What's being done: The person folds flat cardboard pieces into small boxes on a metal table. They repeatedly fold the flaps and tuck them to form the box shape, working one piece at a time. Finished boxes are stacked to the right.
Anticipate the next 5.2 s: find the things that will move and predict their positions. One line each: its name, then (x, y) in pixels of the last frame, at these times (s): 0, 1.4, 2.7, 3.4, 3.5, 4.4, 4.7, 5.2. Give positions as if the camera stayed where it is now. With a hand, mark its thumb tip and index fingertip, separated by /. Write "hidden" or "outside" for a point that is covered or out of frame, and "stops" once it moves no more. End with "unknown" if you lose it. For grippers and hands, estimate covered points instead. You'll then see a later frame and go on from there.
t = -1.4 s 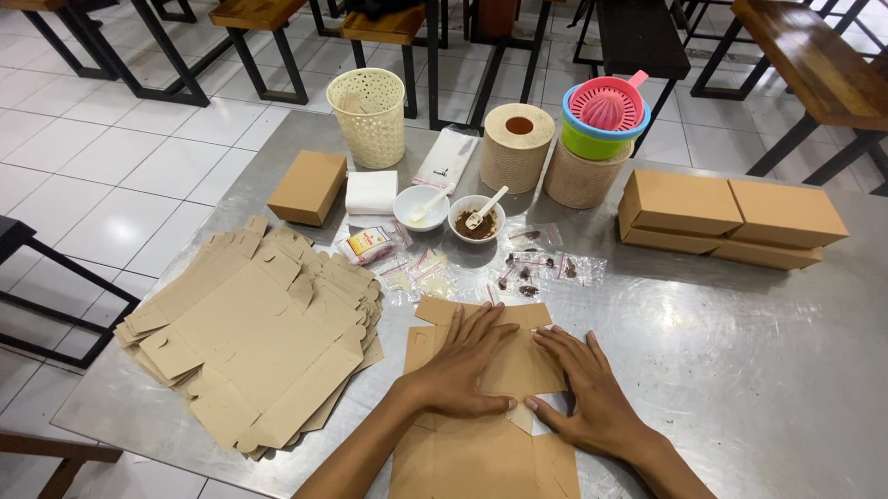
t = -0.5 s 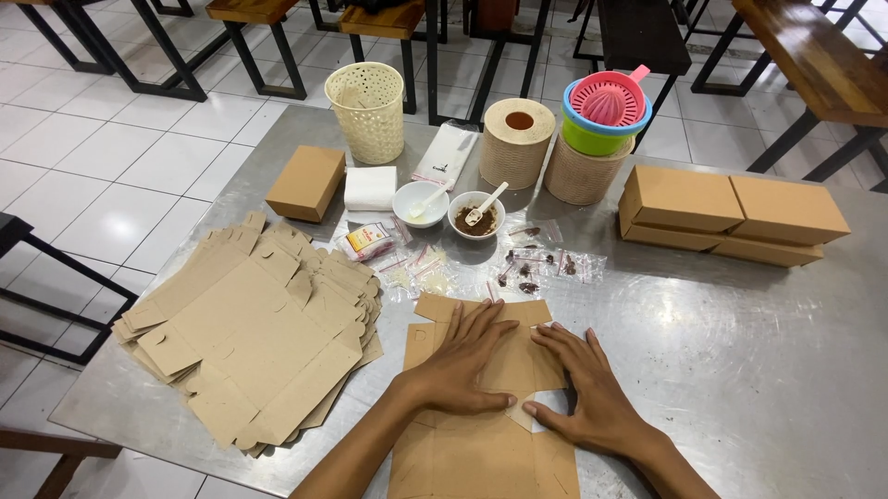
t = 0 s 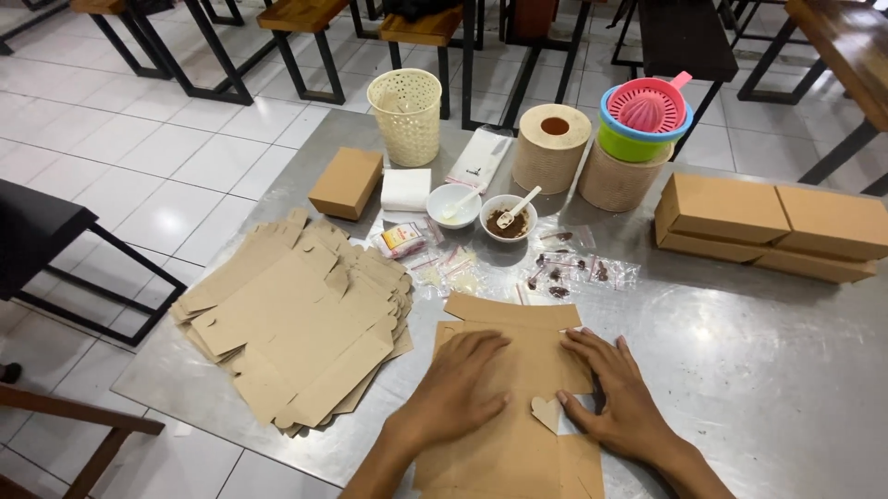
flat brown cardboard box blank: (511, 409) (505, 416) (499, 401) (496, 394) (495, 392) (510, 399) stops
left hand: (507, 395)/(509, 343) (454, 450)/(437, 395) (451, 414)/(440, 392) (452, 397)/(443, 363) (447, 392)/(441, 360) (457, 381)/(474, 317) (459, 390)/(492, 293) (460, 413)/(498, 290)
right hand: (558, 395)/(561, 342) (563, 397)/(528, 361) (467, 401)/(445, 356) (469, 395)/(452, 357) (470, 389)/(452, 356) (471, 396)/(468, 326) (471, 397)/(468, 329) (471, 404)/(468, 341)

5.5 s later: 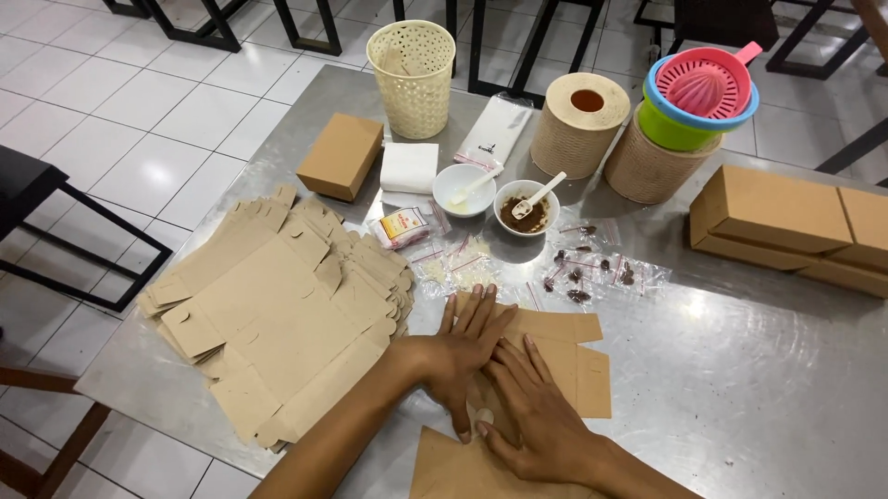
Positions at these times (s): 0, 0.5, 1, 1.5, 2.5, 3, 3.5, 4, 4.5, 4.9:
left hand: (465, 446)/(512, 305) (460, 410)/(505, 299) (461, 410)/(504, 301) (464, 421)/(506, 304) (466, 397)/(508, 304) (466, 420)/(508, 304) (468, 438)/(512, 310) (467, 408)/(512, 308) (474, 421)/(518, 326) (556, 449)/(562, 431)
right hand: (478, 425)/(474, 363) (477, 425)/(469, 354) (478, 428)/(474, 354) (477, 426)/(472, 355) (479, 428)/(471, 357) (480, 426)/(473, 357) (548, 370)/(526, 371) (592, 430)/(587, 406) (559, 437)/(568, 378) (557, 454)/(570, 364)

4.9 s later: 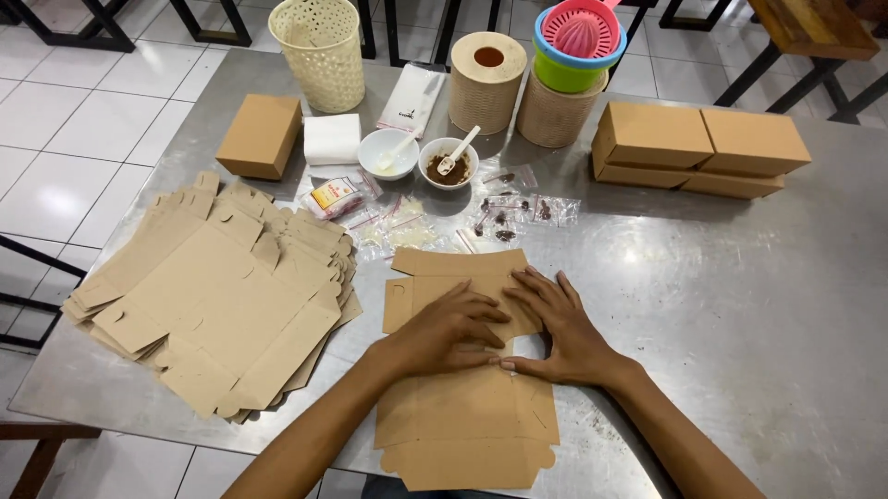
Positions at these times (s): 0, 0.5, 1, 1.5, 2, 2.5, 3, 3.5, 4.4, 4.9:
flat brown cardboard box blank: (466, 363) (467, 363) (467, 364) (467, 362) (463, 363) (463, 363) (467, 361) (447, 368) (552, 271) (520, 302)
left hand: (496, 364)/(500, 349) (501, 356)/(501, 348) (499, 366)/(503, 344) (446, 324)/(452, 303) (412, 352)/(416, 330) (417, 356)/(417, 322) (423, 378)/(425, 347) (421, 373)/(413, 328) (531, 303)/(544, 281) (518, 329)/(513, 297)
right hand: (499, 369)/(500, 292) (511, 336)/(505, 289) (507, 365)/(506, 287) (507, 356)/(503, 291) (510, 338)/(504, 294) (506, 350)/(502, 295) (510, 377)/(511, 354) (526, 363)/(515, 344) (570, 284)/(567, 291) (560, 361)/(568, 375)

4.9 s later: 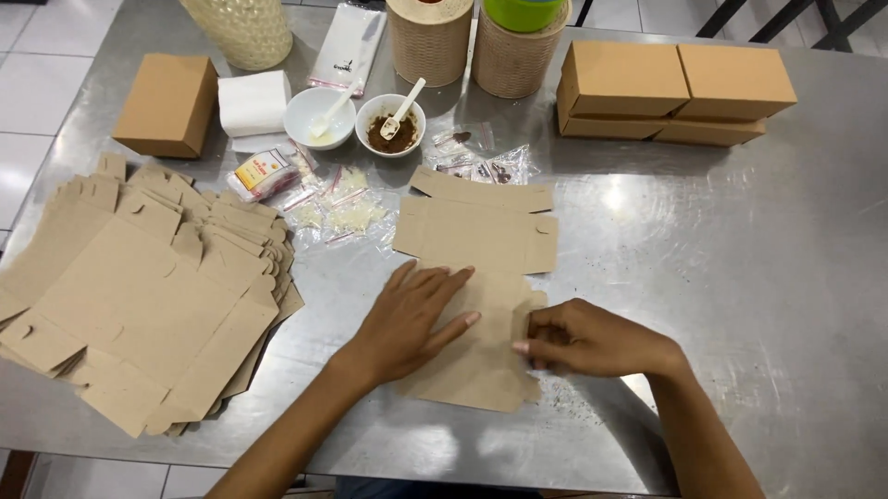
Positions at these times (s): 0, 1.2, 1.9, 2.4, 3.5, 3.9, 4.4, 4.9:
left hand: (473, 318)/(469, 279) (489, 354)/(490, 265) (485, 368)/(496, 313) (483, 369)/(494, 312) (481, 369)/(490, 305) (477, 368)/(487, 307) (476, 355)/(486, 309) (386, 275)/(390, 266)
right hand: (516, 352)/(527, 362) (493, 351)/(484, 272) (507, 310)/(489, 263) (488, 348)/(484, 260) (503, 310)/(486, 269) (487, 343)/(480, 261) (487, 367)/(475, 262) (491, 320)/(478, 260)

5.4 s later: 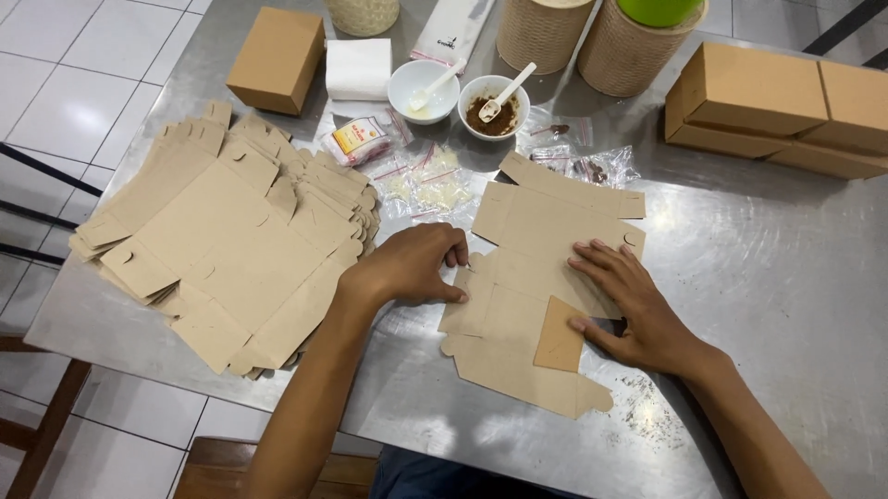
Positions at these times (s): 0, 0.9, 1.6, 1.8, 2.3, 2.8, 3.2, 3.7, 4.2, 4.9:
left hand: (456, 300)/(459, 269) (454, 300)/(460, 268) (490, 309)/(512, 254) (487, 293)/(508, 251) (490, 289)/(502, 246) (483, 324)/(503, 253) (481, 332)/(507, 251) (483, 325)/(504, 253) (490, 281)/(502, 243) (488, 312)/(504, 248)
right hand: (571, 323)/(566, 260) (566, 301)/(559, 262) (563, 290)/(524, 276) (563, 291)/(522, 307) (555, 293)/(520, 307) stops

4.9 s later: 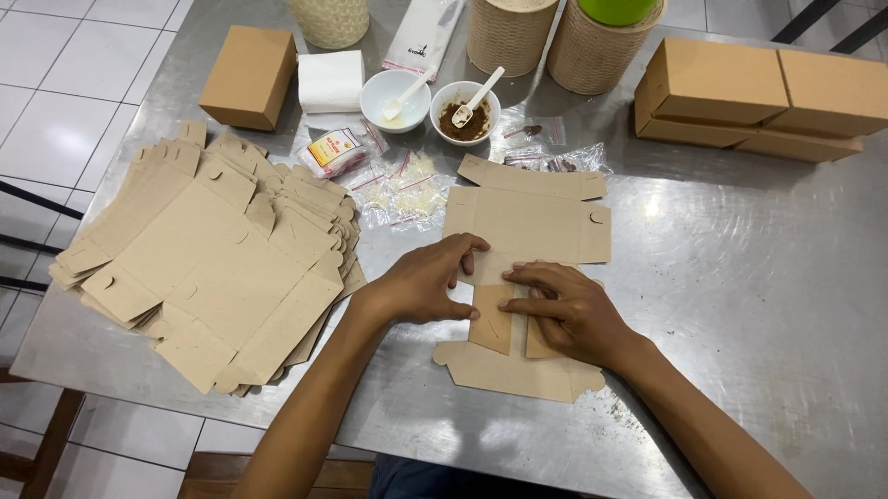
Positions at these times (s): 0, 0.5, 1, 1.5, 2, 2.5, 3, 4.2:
left hand: (468, 315)/(482, 252) (463, 343)/(487, 257) (467, 328)/(484, 251) (470, 292)/(485, 247) (467, 314)/(485, 248) (467, 308)/(483, 247) (468, 298)/(486, 244) (469, 311)/(487, 244)

